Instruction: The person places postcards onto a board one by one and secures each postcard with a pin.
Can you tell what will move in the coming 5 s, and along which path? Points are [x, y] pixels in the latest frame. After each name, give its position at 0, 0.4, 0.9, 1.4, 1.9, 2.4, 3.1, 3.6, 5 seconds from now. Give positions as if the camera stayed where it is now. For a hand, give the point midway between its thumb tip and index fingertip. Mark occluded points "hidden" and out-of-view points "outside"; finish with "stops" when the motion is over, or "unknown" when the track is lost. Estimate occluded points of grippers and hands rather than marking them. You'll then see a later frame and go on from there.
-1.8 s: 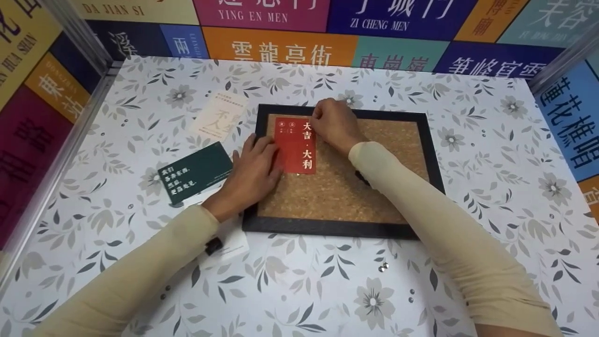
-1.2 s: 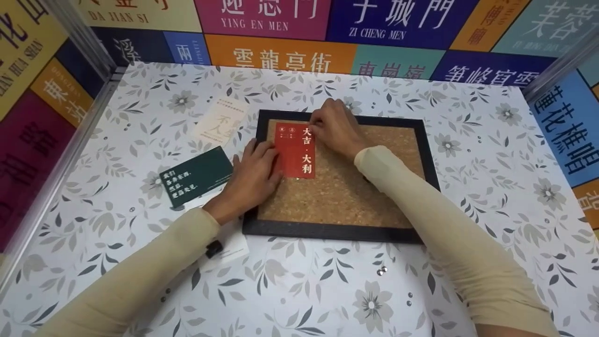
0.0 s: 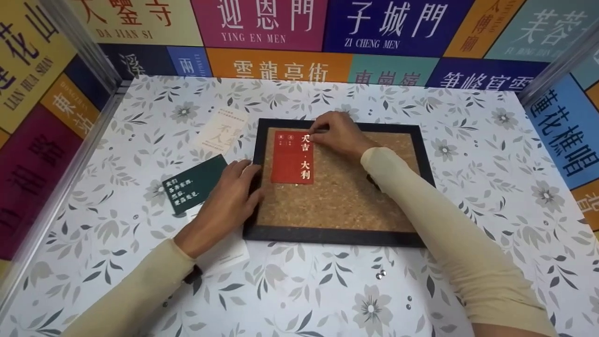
dark green postcard: [198, 184] [198, 184] [198, 184] [201, 184] [201, 183] [201, 184] [199, 179] [199, 178] [194, 168]
left hand: [267, 173] [254, 178] [232, 176] [213, 174] [201, 177] [192, 183] [186, 180] [185, 175] [180, 162]

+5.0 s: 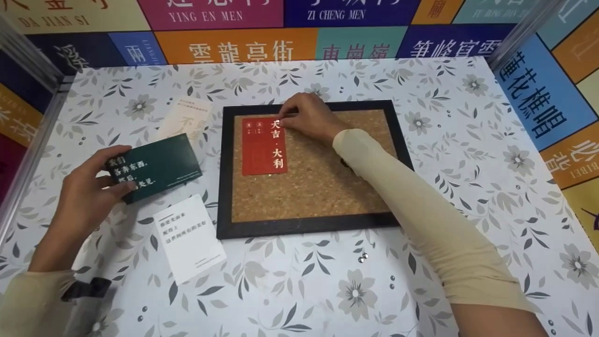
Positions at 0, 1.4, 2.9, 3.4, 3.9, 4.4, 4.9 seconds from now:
dark green postcard: [155, 168] [194, 164] [267, 183] [277, 188] [280, 191] [281, 194] [281, 197]
left hand: [139, 163] [178, 159] [250, 171] [263, 176] [265, 179] [267, 181] [268, 183]

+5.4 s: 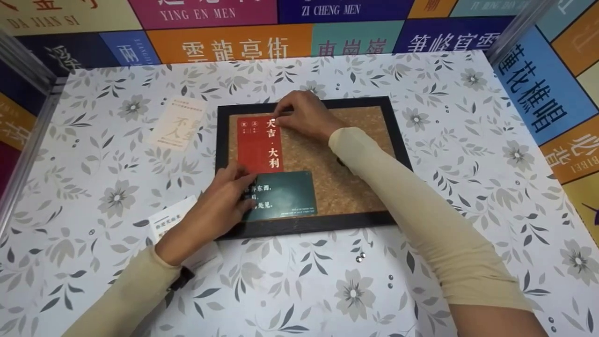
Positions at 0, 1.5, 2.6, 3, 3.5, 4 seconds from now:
left hand: [263, 183] [260, 201] stops
right hand: [279, 116] [280, 115] [291, 122] [307, 136] [323, 157] [335, 181]

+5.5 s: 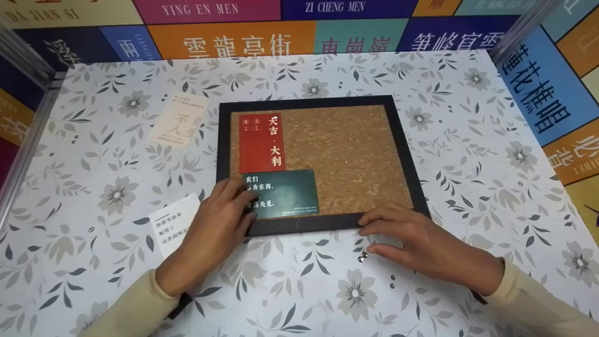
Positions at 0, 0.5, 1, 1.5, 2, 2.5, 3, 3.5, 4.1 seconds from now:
silver thumbtack: [368, 244] [368, 244] [368, 244] [371, 241] [363, 234] [349, 211] [345, 204] [342, 200] [338, 194]
right hand: [369, 239] [374, 243] [373, 240] [382, 235] [367, 229] [354, 208] [352, 201] [348, 197] [343, 190]

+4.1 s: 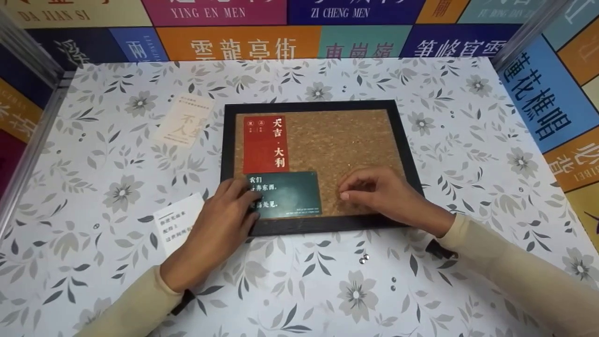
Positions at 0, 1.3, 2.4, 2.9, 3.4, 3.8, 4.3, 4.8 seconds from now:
silver thumbtack: [341, 196] [330, 184] [320, 178] [317, 173] [314, 171] stops
right hand: [346, 192] [335, 181] [326, 175] [323, 170] stops

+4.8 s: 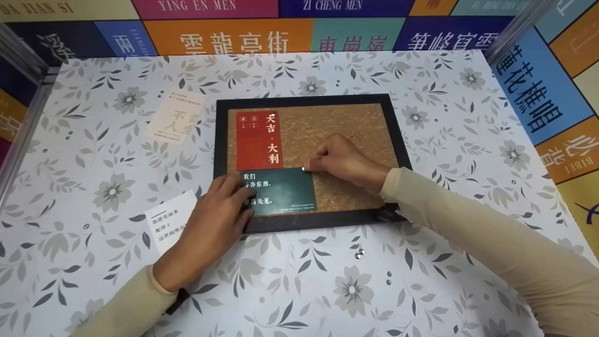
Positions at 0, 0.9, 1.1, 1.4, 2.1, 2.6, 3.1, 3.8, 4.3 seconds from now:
left hand: [259, 195] [258, 195] [258, 196] [259, 195] [259, 195] [259, 195] [259, 195] [226, 186] [209, 190]

